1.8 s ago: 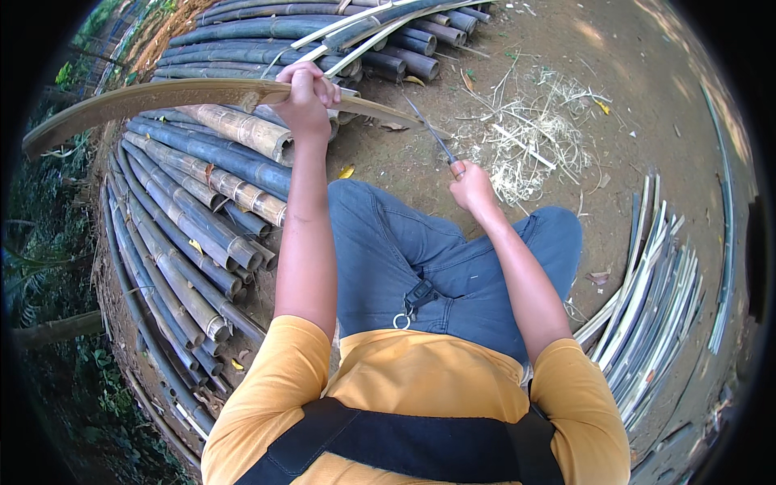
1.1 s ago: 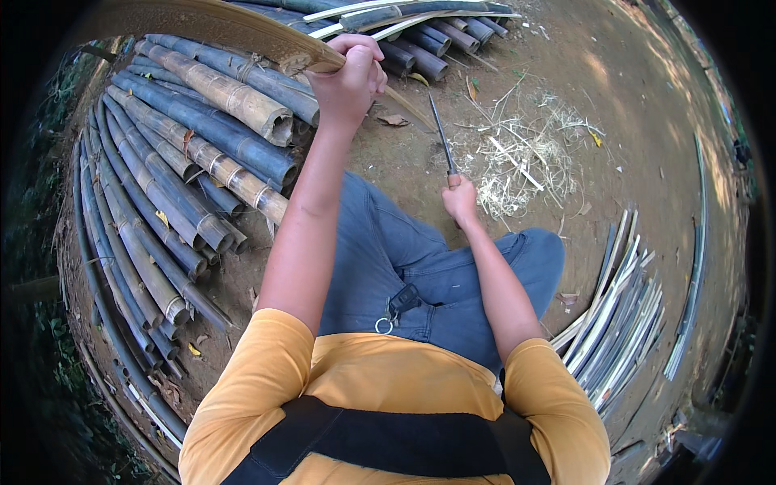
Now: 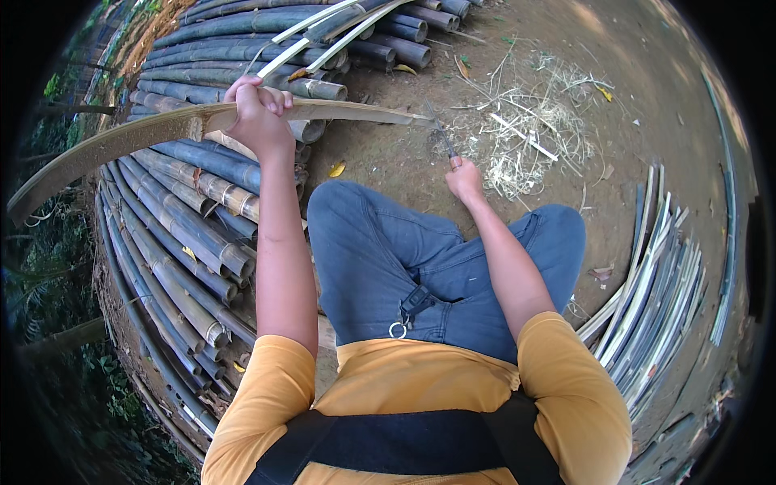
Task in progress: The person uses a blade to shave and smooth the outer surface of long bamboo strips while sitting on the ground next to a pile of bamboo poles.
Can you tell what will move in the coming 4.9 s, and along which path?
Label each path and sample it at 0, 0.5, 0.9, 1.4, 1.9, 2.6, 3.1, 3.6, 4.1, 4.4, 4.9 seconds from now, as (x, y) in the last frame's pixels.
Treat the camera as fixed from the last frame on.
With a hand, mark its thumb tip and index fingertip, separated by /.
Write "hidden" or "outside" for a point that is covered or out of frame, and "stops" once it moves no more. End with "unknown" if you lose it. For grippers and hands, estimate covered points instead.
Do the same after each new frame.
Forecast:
long bamboo strip: (216, 118) (203, 142) (204, 140) (203, 136) (208, 127) (197, 131) (188, 143) (188, 146) (191, 153) stops
long knife with wooden handle: (445, 141) (410, 126) (405, 127) (407, 126) (448, 146) (424, 133) (425, 133) (427, 134) (423, 134) (439, 141) (423, 135)
left hand: (247, 89)/(252, 86) (236, 107)/(243, 111) (236, 106)/(243, 110) (235, 105)/(243, 104) (238, 95)/(242, 91) (229, 103)/(227, 97) (220, 114)/(219, 109) (218, 119)/(215, 114) (219, 125)/(216, 119) (220, 123)/(216, 118) (224, 120)/(221, 116)
right hand: (446, 170)/(450, 167) (432, 163)/(433, 162) (435, 162)/(437, 162) (439, 162)/(442, 165) (454, 172)/(457, 172) (437, 171)/(440, 170) (438, 168)/(439, 171) (434, 171)/(438, 169) (434, 168)/(438, 169) (442, 170)/(446, 172) (432, 174)/(437, 172)

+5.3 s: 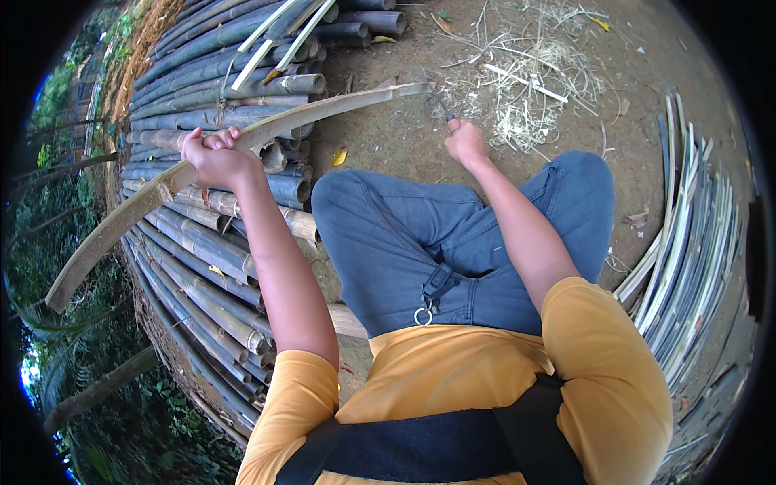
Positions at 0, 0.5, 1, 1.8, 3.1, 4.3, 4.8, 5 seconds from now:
long knife with wooden handle: (441, 104) (372, 100) (407, 96) (361, 102) (377, 97) (400, 100) (444, 107) (399, 96)
right hand: (444, 128)/(448, 131) (410, 140)/(414, 134) (429, 134)/(434, 135) (401, 143)/(405, 136) (417, 140)/(419, 136) (435, 140)/(439, 135) (444, 139)/(448, 138) (423, 140)/(427, 135)

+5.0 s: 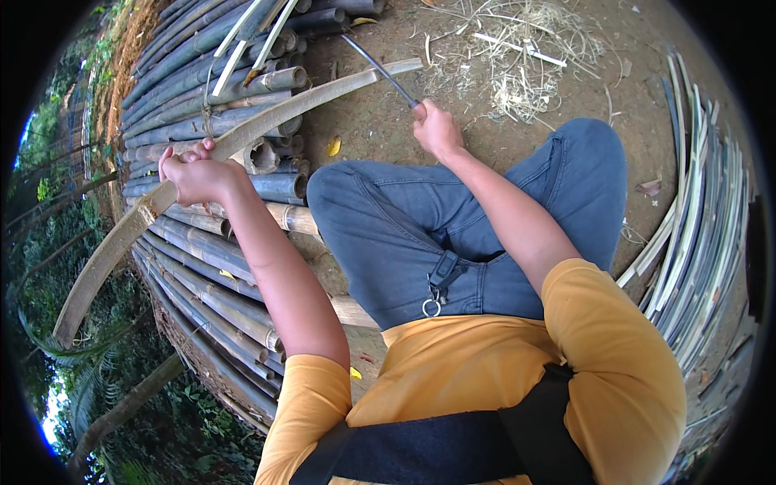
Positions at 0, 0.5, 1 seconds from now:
left hand: (174, 155)/(172, 153) (178, 153)/(186, 146) (184, 143)/(194, 125)
right hand: (418, 119)/(422, 113) (430, 117)/(432, 113) (433, 124)/(435, 121)

